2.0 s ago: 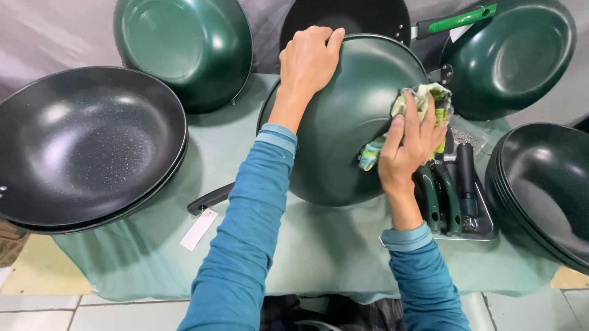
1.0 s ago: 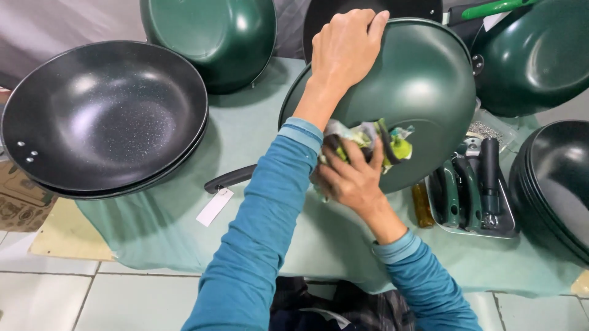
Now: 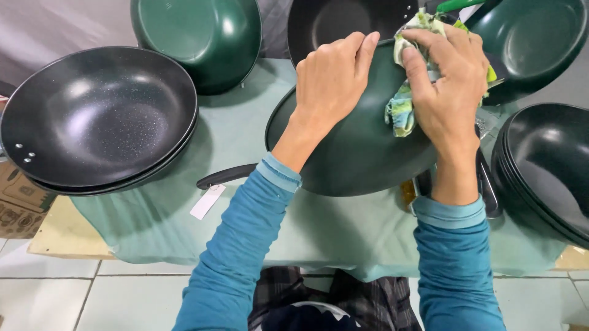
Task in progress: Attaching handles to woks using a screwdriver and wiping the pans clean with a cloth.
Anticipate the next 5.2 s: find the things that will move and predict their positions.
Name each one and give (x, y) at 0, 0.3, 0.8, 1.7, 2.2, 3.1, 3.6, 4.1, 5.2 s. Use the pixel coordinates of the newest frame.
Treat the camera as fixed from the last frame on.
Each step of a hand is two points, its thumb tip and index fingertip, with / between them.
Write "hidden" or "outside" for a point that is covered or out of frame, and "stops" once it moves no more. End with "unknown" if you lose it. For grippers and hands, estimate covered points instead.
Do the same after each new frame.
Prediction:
green wok with dark green handle: (373, 120) (383, 131) (375, 139) (324, 146) (314, 130) (321, 124) (338, 109) (340, 108) (336, 111)
green patterned cloth: (421, 69) (432, 81) (445, 91) (404, 152) (371, 162) (365, 165) (364, 161) (347, 165) (291, 165)
left hand: (374, 39)/(350, 66) (371, 74)/(377, 59) (288, 195)/(307, 202) (268, 176)/(258, 160) (259, 152)/(242, 122) (296, 194)/(279, 175) (286, 163)/(278, 142) (286, 162)/(281, 145) (278, 170)/(277, 152)
right hand: (410, 48)/(406, 33) (422, 54)/(425, 50) (433, 59)/(435, 61) (403, 133)/(401, 137) (341, 157)/(341, 149) (337, 162)/(343, 147) (335, 159)/(339, 143) (343, 152)/(336, 140) (294, 162)/(281, 145)

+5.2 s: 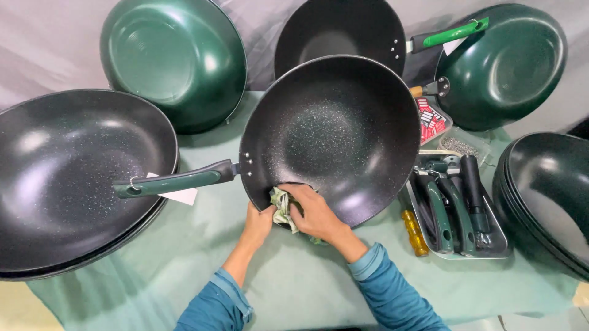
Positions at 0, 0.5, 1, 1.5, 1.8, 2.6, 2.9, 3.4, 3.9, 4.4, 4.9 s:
green wok with dark green handle: (329, 143) (324, 140) (323, 135) (332, 134) (331, 136) (321, 137) (324, 137) (329, 138) (345, 145) stops
green patterned cloth: (290, 210) (345, 157) (329, 164) (325, 167) (300, 179) (327, 158) (305, 176) (357, 154) (359, 146) (334, 152) (307, 165)
left hand: (272, 208)/(269, 188) (278, 204)/(271, 184) (277, 206)/(270, 189) (294, 206)/(285, 192) (293, 205)/(284, 187) (288, 212)/(281, 193) (289, 210)/(282, 191) (288, 211)/(283, 190) (293, 214)/(293, 195) stops
right hand: (293, 205)/(277, 189) (328, 172)/(337, 150) (312, 181)/(314, 163) (306, 185)/(317, 165) (290, 205)/(286, 184) (315, 176)/(319, 158) (298, 195)/(299, 177) (336, 167)/(346, 151) (338, 159)/(348, 144) (323, 162)/(327, 149) (309, 176)/(301, 162)

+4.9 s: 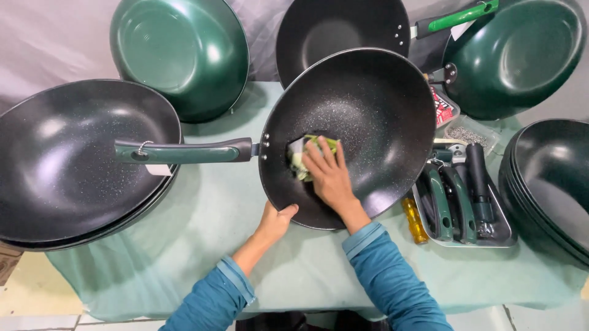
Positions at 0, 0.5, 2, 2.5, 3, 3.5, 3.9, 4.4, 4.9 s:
green patterned cloth: (310, 156) (305, 161) (338, 155) (381, 103) (294, 115) (273, 119) (277, 130) (335, 109) (348, 116)
right hand: (312, 168)/(304, 154) (304, 175)/(300, 158) (336, 173)/(333, 152) (377, 118)/(374, 96) (291, 126)/(290, 106) (272, 128)/(270, 104) (276, 145)/(275, 120) (322, 121)/(327, 107) (330, 129)/(340, 119)

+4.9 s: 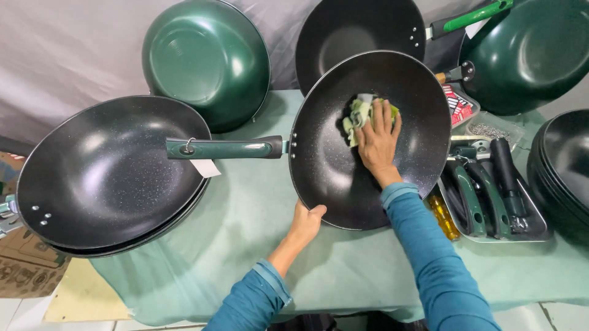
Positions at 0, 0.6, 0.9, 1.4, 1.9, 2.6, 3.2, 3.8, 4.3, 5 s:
green patterned cloth: (368, 118) (360, 114) (315, 151) (317, 153) (351, 134) (324, 155) (350, 138) (369, 125) (362, 125) (354, 129)
left hand: (322, 210)/(317, 186) (322, 211)/(315, 186) (319, 210)/(314, 186) (320, 208)/(316, 185) (322, 206)/(318, 186) (322, 205)/(323, 189) (326, 204)/(329, 190) (326, 204)/(326, 188) stops
right hand: (352, 131)/(360, 121) (346, 124)/(353, 112) (310, 165)/(313, 150) (312, 167)/(312, 151) (341, 144)/(345, 128) (319, 170)/(318, 154) (341, 148)/(343, 135) (355, 133)/(360, 118) (350, 135)/(352, 121) (344, 140)/(348, 127)

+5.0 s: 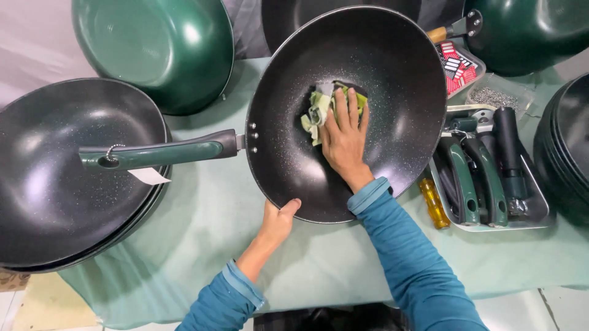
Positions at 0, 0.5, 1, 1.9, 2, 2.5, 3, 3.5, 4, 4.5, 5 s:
green wok with dark green handle: (346, 114) (352, 113) (355, 111) (359, 112) (359, 113) (358, 109) (356, 110) (351, 109) (345, 111) (318, 109) (310, 109)
green patterned cloth: (329, 109) (335, 109) (305, 131) (293, 72) (338, 55) (324, 140) (385, 130) (349, 147) (322, 139) (262, 163) (386, 185)
left hand: (296, 199)/(295, 178) (298, 200)/(296, 178) (297, 198)/(298, 180) (298, 199)/(294, 173) (296, 199)/(291, 172) (292, 197)/(284, 166) (295, 198)/(288, 167) (293, 197)/(284, 167) (292, 195)/(286, 166) (275, 191)/(272, 163) (274, 186)/(261, 167)
right hand: (317, 123)/(321, 107) (320, 123)/(323, 103) (294, 151)/(293, 131) (293, 79)/(293, 57) (329, 66)/(325, 53) (314, 159)/(317, 141) (371, 151)/(376, 133) (338, 171)/(345, 153) (313, 162)/(320, 142) (267, 181)/(259, 171) (391, 187)/(384, 180)

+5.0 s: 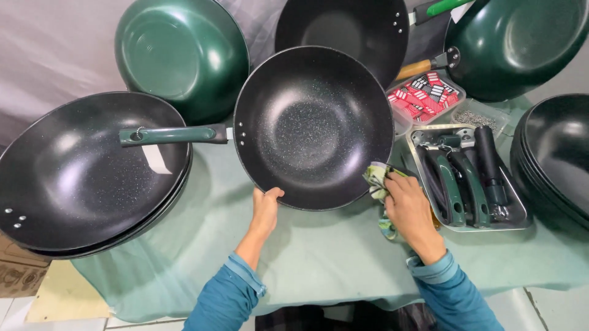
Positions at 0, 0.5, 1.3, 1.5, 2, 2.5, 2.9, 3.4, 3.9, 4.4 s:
green wok with dark green handle: (314, 128) (312, 126) (190, 108) (128, 129) (124, 150) (117, 150) (106, 157) stops
dark wok without handle: (561, 152) (561, 152) (561, 152) (561, 152) (561, 152) (561, 152) (561, 152) (561, 152) outside outside
left hand: (283, 193)/(270, 176) (287, 193)/(275, 175) (135, 228)/(126, 213) (71, 243)/(68, 230) (47, 236)/(48, 238) (31, 239)/outside (84, 248)/(49, 244) (369, 182)/(378, 176) (500, 152)/(503, 152) (566, 128)/(545, 158)
right hand: (390, 193)/(384, 187) (386, 199)/(388, 176) (258, 182)/(251, 185) (199, 182)/(193, 180) (166, 185)/(169, 175) (181, 182)/(160, 172) (243, 180)/(232, 170) (449, 163)/(448, 154) (520, 161)/(523, 168) (577, 155)/(564, 165)

